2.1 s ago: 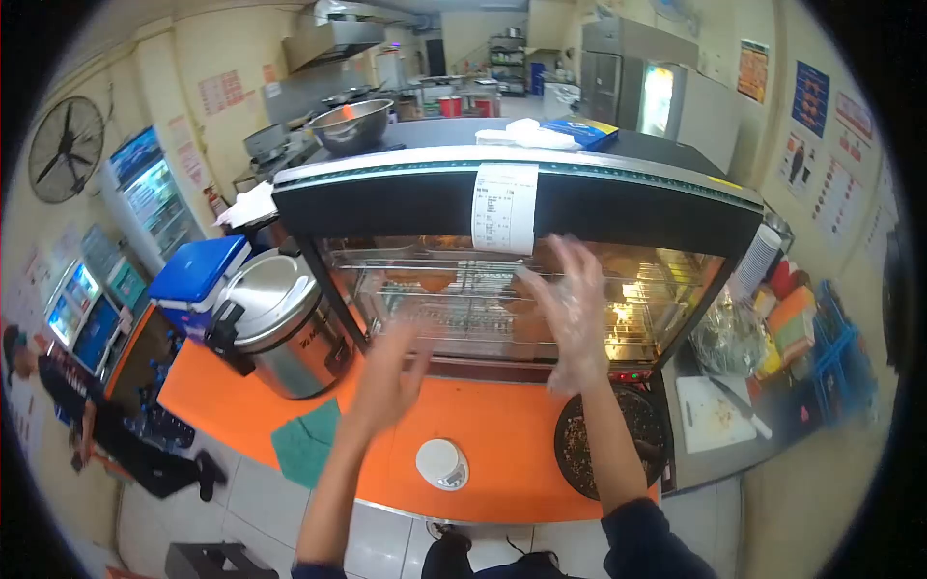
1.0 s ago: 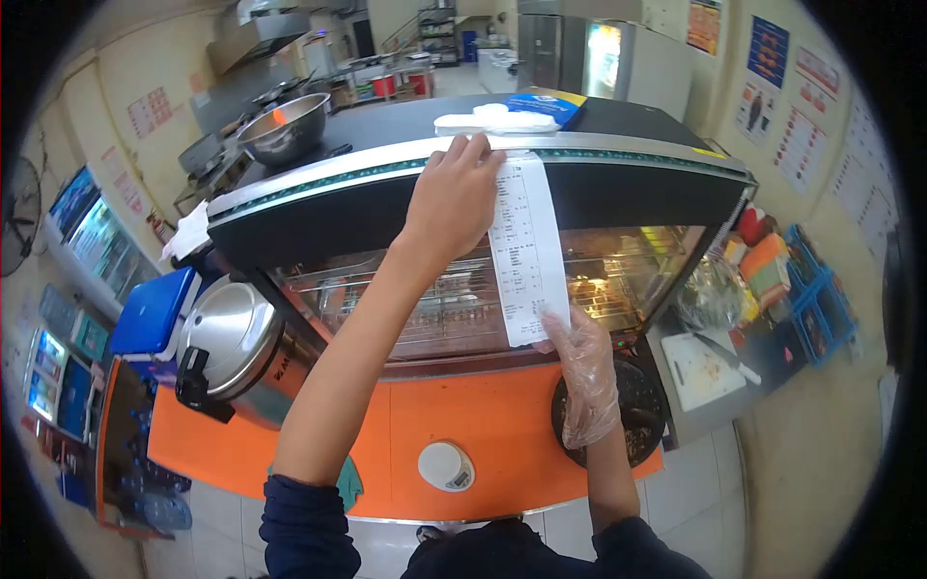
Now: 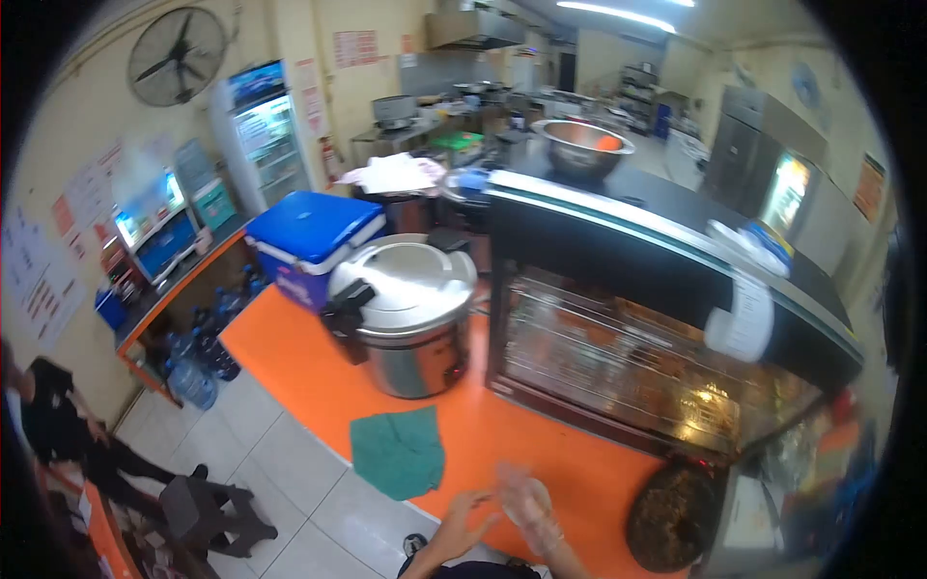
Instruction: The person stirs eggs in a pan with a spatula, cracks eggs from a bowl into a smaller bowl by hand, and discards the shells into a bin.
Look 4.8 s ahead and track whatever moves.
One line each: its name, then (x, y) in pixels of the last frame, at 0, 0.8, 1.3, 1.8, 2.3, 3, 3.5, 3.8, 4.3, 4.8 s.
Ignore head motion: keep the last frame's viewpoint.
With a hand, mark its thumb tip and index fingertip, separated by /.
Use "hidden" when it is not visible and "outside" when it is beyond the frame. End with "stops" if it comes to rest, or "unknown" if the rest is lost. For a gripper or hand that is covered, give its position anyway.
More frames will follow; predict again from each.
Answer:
left hand: (494, 520)/(488, 497) (193, 417)/(197, 418) (158, 349)/(160, 349) (193, 286)/(196, 288) (239, 232)/(242, 235) (319, 192)/(321, 196) (357, 175)/(358, 180) (389, 161)/(390, 164) (421, 139)/(422, 142) (438, 110)/(438, 112)
right hand: (529, 489)/(524, 469) (184, 389)/(187, 405) (153, 323)/(153, 337) (192, 279)/(192, 286) (237, 223)/(239, 227) (340, 166)/(343, 170) (378, 140)/(379, 143) (403, 122)/(403, 124) (431, 114)/(431, 114) (449, 96)/(450, 96)

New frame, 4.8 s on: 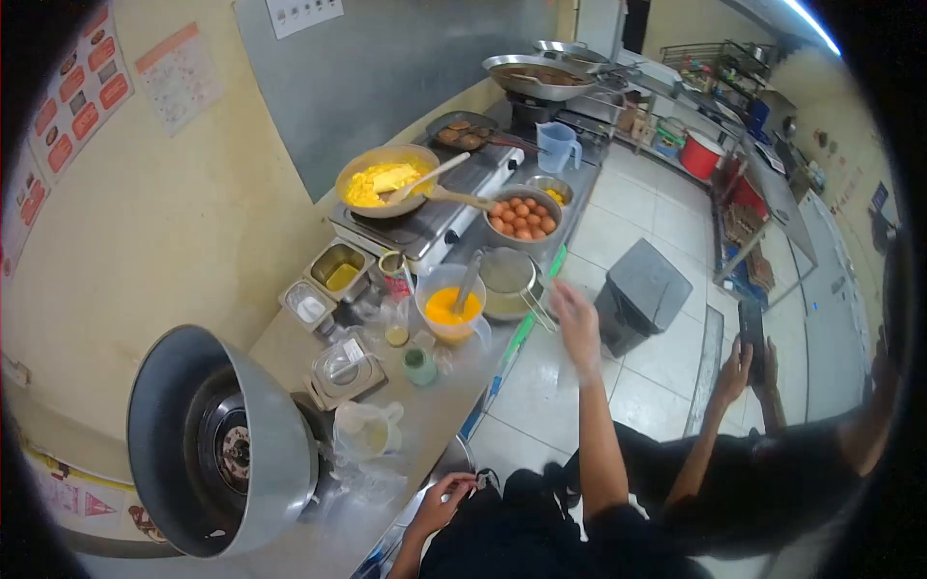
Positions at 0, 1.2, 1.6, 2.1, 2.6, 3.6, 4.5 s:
cream spatula: (423, 178) (423, 178) (423, 178) (423, 178) (423, 178) (419, 174) (399, 155)
left hand: (466, 485)/(471, 479) (457, 333)/(456, 333) (474, 347)/(467, 341) (507, 427)/(503, 425) (502, 272)/(501, 265) (452, 190)/(469, 192) (455, 190)/(472, 191)
right hand: (552, 301)/(554, 289) (454, 249)/(452, 247) (457, 244)/(453, 241) (458, 236)/(458, 229) (483, 221)/(481, 223) (443, 153)/(437, 154) (427, 150)/(430, 149)

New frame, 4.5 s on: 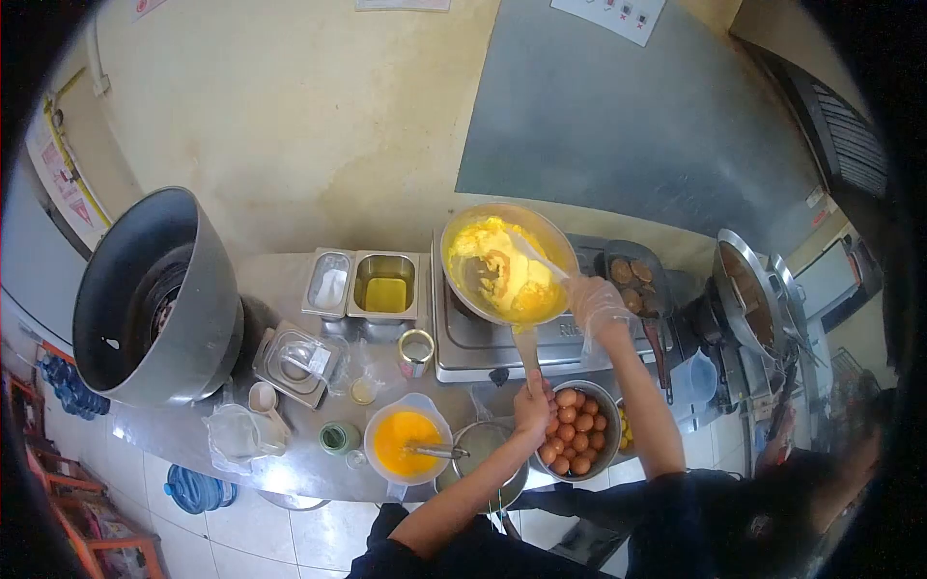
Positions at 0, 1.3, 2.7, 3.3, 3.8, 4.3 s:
cream spatula: (539, 259) (541, 316) (541, 297) (538, 281) (505, 280) (517, 274)
left hand: (535, 369)/(548, 387) (533, 378)/(545, 394) (541, 383)/(551, 401) (537, 387)/(547, 404) (534, 387)/(544, 405) (526, 389)/(536, 405)
right hand: (567, 290)/(572, 289) (573, 328)/(579, 328) (585, 319)/(584, 307) (575, 294)/(573, 287) (539, 297)/(536, 280) (534, 288)/(538, 282)

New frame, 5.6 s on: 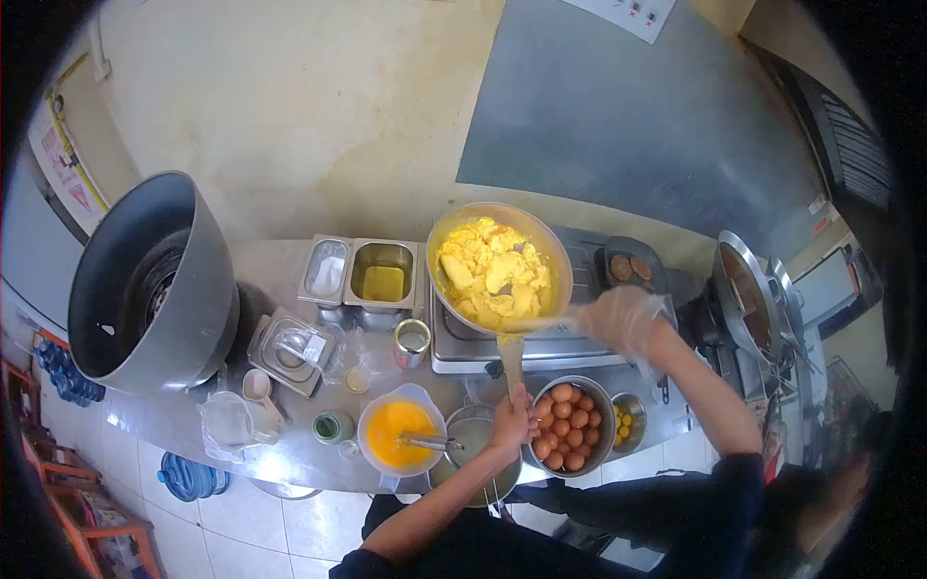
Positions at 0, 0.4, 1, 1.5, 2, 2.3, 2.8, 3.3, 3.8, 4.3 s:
cream spatula: (542, 323) (485, 271) (517, 249) (509, 260) (536, 237) (508, 267) (528, 297) (532, 288) (534, 324) (533, 322)
right hand: (584, 318)/(584, 313) (507, 289)/(511, 289) (537, 275)/(540, 273) (543, 281)/(547, 282) (568, 248)/(570, 248) (553, 264)/(534, 255) (567, 317)/(547, 298) (569, 309)/(568, 300) (574, 322)/(570, 314) (581, 319)/(584, 319)

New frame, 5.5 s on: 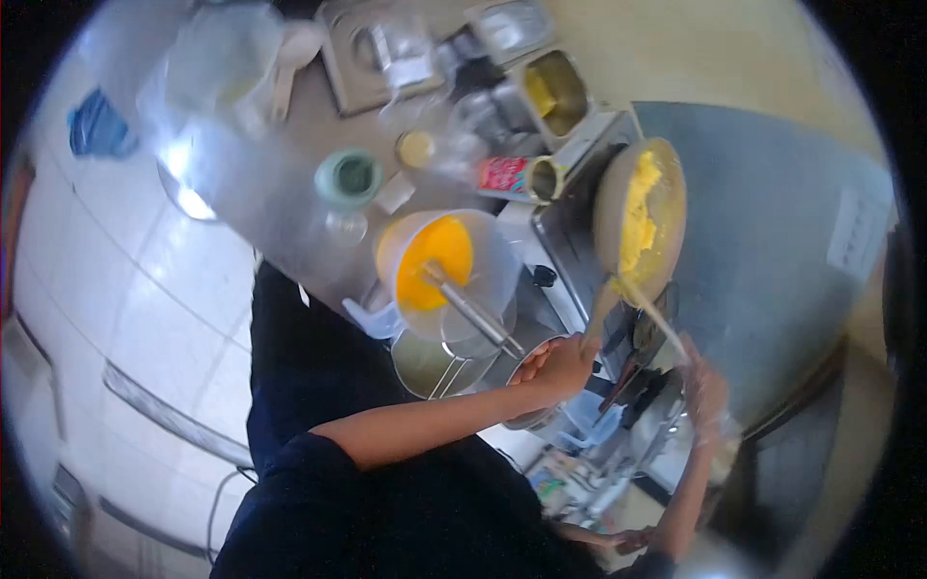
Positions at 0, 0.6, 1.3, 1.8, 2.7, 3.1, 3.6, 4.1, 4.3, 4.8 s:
beige frying pan with scrambled eggs: (640, 221) (626, 206) (680, 226) (688, 244) (687, 261) (688, 276) (685, 293) (670, 306) (660, 313) (630, 293)
cream spatula: (653, 314) (657, 238) (657, 209) (653, 251) (635, 267) stops
steel saucepan with black handle: (437, 362) (437, 362) (437, 362) (437, 362) (437, 362) (443, 352) (420, 365) (371, 403) (354, 414) (349, 389)
wire mesh strainer: (475, 330) (475, 330) (475, 330) (475, 330) (475, 330) (450, 306) (444, 307) (398, 350) (379, 363) (370, 350)
left hand: (596, 339)/(585, 357) (614, 326)/(604, 331) (611, 329)/(601, 342) (613, 330)/(596, 342) (614, 321)/(598, 330) (608, 327)/(591, 338) (592, 349)/(579, 344) (582, 326)/(573, 328) (585, 313)/(576, 316) (595, 274)/(588, 274)
right hand: (684, 362)/(687, 334) (655, 261)/(660, 257) (670, 255)/(667, 249) (668, 298)/(667, 296) (601, 465)/(596, 442) (427, 438)/(432, 427) (395, 444)/(394, 445) (338, 476)/(338, 473) (321, 479)/(322, 476) (316, 445)/(316, 446)

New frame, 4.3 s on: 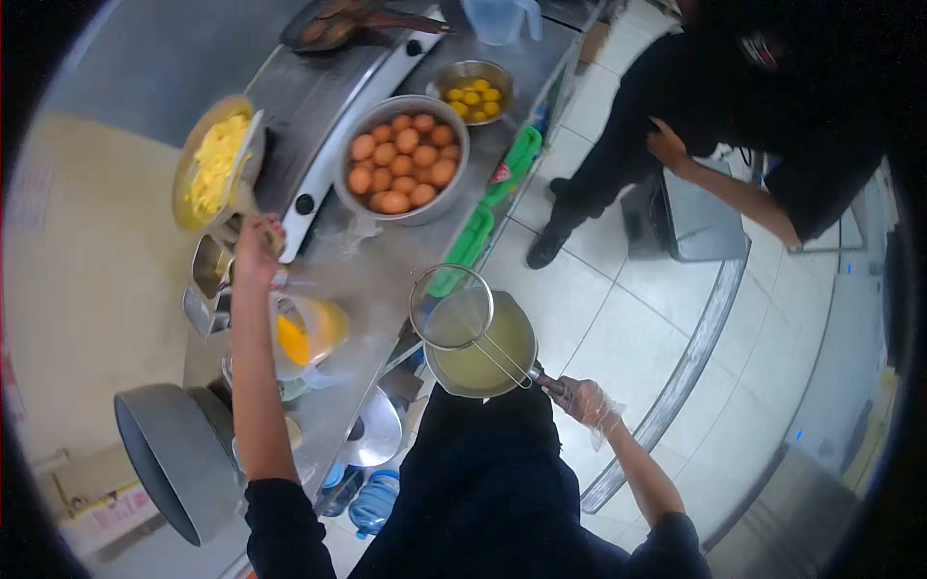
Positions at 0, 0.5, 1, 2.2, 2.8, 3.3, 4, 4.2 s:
beige frying pan with scrambled eggs: (214, 164) (244, 164) (272, 156) (282, 154) (191, 177) (181, 192) stops
cream spatula: (243, 153) (243, 153) (243, 153) (243, 153) (243, 153) (238, 182) (224, 188) (220, 161)
steel saucepan with black handle: (481, 345) (512, 317) (458, 261) (434, 231) hidden hidden hidden hidden
wire mesh strainer: (450, 307) (480, 290) (431, 238) hidden hidden hidden hidden hidden
left hand: (259, 216)/(269, 215) (242, 219)/(252, 213) (240, 212)/(257, 212) (252, 210)/(269, 201) (255, 214)/(268, 209) (251, 223)/(271, 222) (247, 213)/(266, 213) (248, 213)/(266, 213)
right hand: (550, 394)/(559, 387) (570, 361)/(578, 357) (515, 296)/(518, 293) (473, 259)/(481, 256) (516, 299)/(517, 277) (243, 158)/(223, 148) (203, 171)/(202, 174) (190, 150)/(191, 152)

